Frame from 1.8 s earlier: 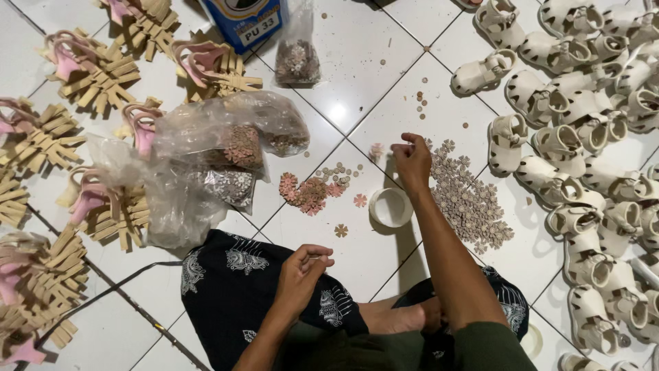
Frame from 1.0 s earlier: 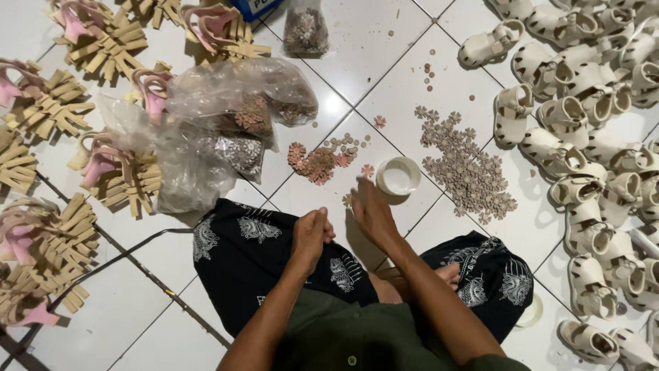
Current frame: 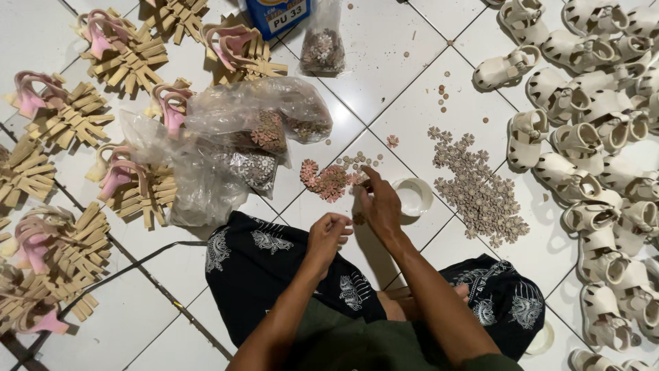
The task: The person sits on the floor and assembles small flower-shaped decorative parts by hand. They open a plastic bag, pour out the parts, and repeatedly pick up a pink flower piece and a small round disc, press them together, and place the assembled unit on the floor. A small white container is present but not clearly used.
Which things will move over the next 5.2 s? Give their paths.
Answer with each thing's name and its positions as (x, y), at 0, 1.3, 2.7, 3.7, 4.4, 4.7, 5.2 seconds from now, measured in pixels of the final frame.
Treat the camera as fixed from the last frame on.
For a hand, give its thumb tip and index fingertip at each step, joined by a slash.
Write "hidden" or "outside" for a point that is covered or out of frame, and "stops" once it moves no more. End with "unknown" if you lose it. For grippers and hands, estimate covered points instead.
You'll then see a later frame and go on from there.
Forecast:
pink flower piece: (359, 178) (348, 225) (382, 227) (362, 229) (366, 225) (372, 226) (354, 228)
left hand: (345, 217)/(350, 221) (341, 223)/(344, 220) (375, 230)/(381, 226) (352, 227)/(358, 225) (358, 225)/(363, 222) (363, 229)/(367, 223) (346, 228)/(351, 225)
right hand: (358, 187)/(362, 164) (400, 214)/(404, 217) (388, 250)/(383, 230) (390, 210)/(405, 194) (395, 235)/(394, 223) (379, 248)/(373, 231) (388, 207)/(419, 169)

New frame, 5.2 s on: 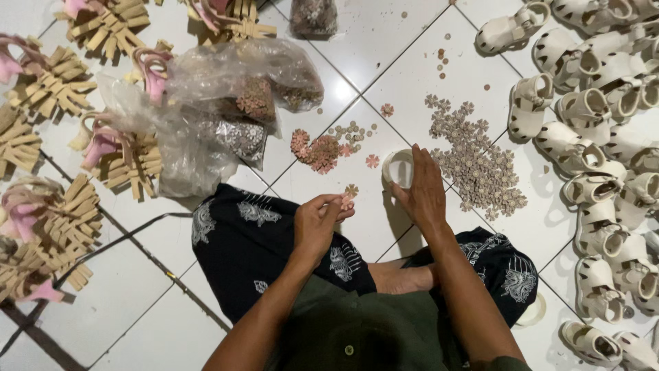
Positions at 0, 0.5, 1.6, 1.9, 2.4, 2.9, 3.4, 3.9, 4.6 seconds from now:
pink flower piece: (347, 201) (328, 198) (360, 201) (365, 203) (367, 207) (371, 215) (374, 221) (368, 219) (379, 219)
small round disc: hidden hidden (381, 200) (377, 205) (369, 206) (372, 211) hidden hidden hidden
left hand: (339, 201)/(344, 198) (319, 201)/(325, 200) (351, 198)/(358, 195) (356, 199)/(363, 193) (360, 203)/(368, 198) (368, 218)/(371, 211) (369, 215)/(374, 213) (356, 206)/(375, 214) (374, 215)/(376, 214)
right hand: (383, 181)/(416, 141) (367, 145)/(366, 105) (387, 208)/(385, 195) (384, 209)/(399, 179) (375, 209)/(389, 185) (382, 209)/(396, 182) (382, 214)/(395, 186) (378, 215)/(389, 187) (384, 213)/(394, 186)

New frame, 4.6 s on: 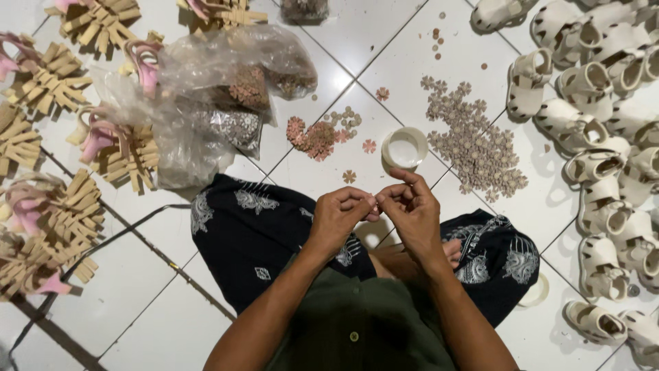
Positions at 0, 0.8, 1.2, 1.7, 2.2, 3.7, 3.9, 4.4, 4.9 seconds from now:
pink flower piece: (376, 203) (365, 92) stops
left hand: (372, 201)/(374, 200) (327, 195)/(331, 194) (324, 190)/(328, 196) (331, 183)/(333, 189) (348, 178)/(359, 188) (351, 183)/(360, 180) stops
right hand: (381, 198)/(391, 171) (398, 105)/(406, 84) (356, 138)/(362, 118) (351, 178)/(353, 155) (357, 194)/(353, 164) (366, 203)/(358, 185) stops

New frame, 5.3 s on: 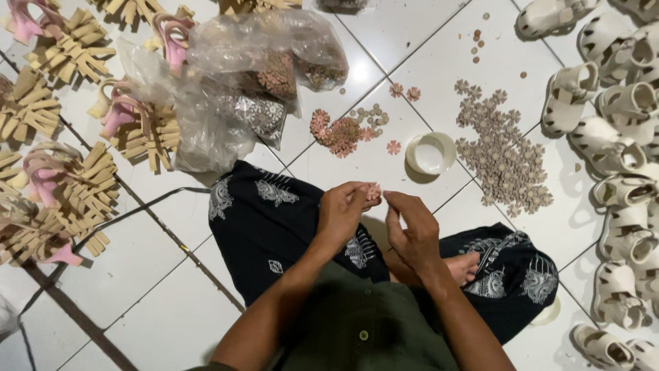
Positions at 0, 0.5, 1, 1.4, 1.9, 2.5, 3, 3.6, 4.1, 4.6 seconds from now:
pink flower piece with tan back: (373, 192) (342, 186) (348, 184) (371, 187) (376, 187) (377, 188) (379, 190) (383, 191) (386, 198) (389, 200)
small round disc: hidden (373, 122) (378, 159) (394, 184) (404, 188) (398, 189) (386, 193) (383, 191) (386, 197) (389, 199)
left hand: (366, 187)/(376, 186) (333, 183)/(344, 182) (340, 179)/(350, 178) (364, 183)/(373, 182) (366, 183)/(376, 183) (367, 184)/(378, 183) (370, 186)/(380, 184) (375, 188)/(385, 187) (388, 204)/(392, 197) (388, 202)/(394, 198)
right hand: (392, 206)/(388, 192) (371, 128)/(375, 110) (380, 159)/(390, 141) (400, 187)/(410, 169) (414, 186)/(421, 179) (407, 191)/(416, 179) (394, 199)/(408, 173) (396, 194)/(409, 174) (400, 196)/(412, 175) (404, 199)/(415, 179)

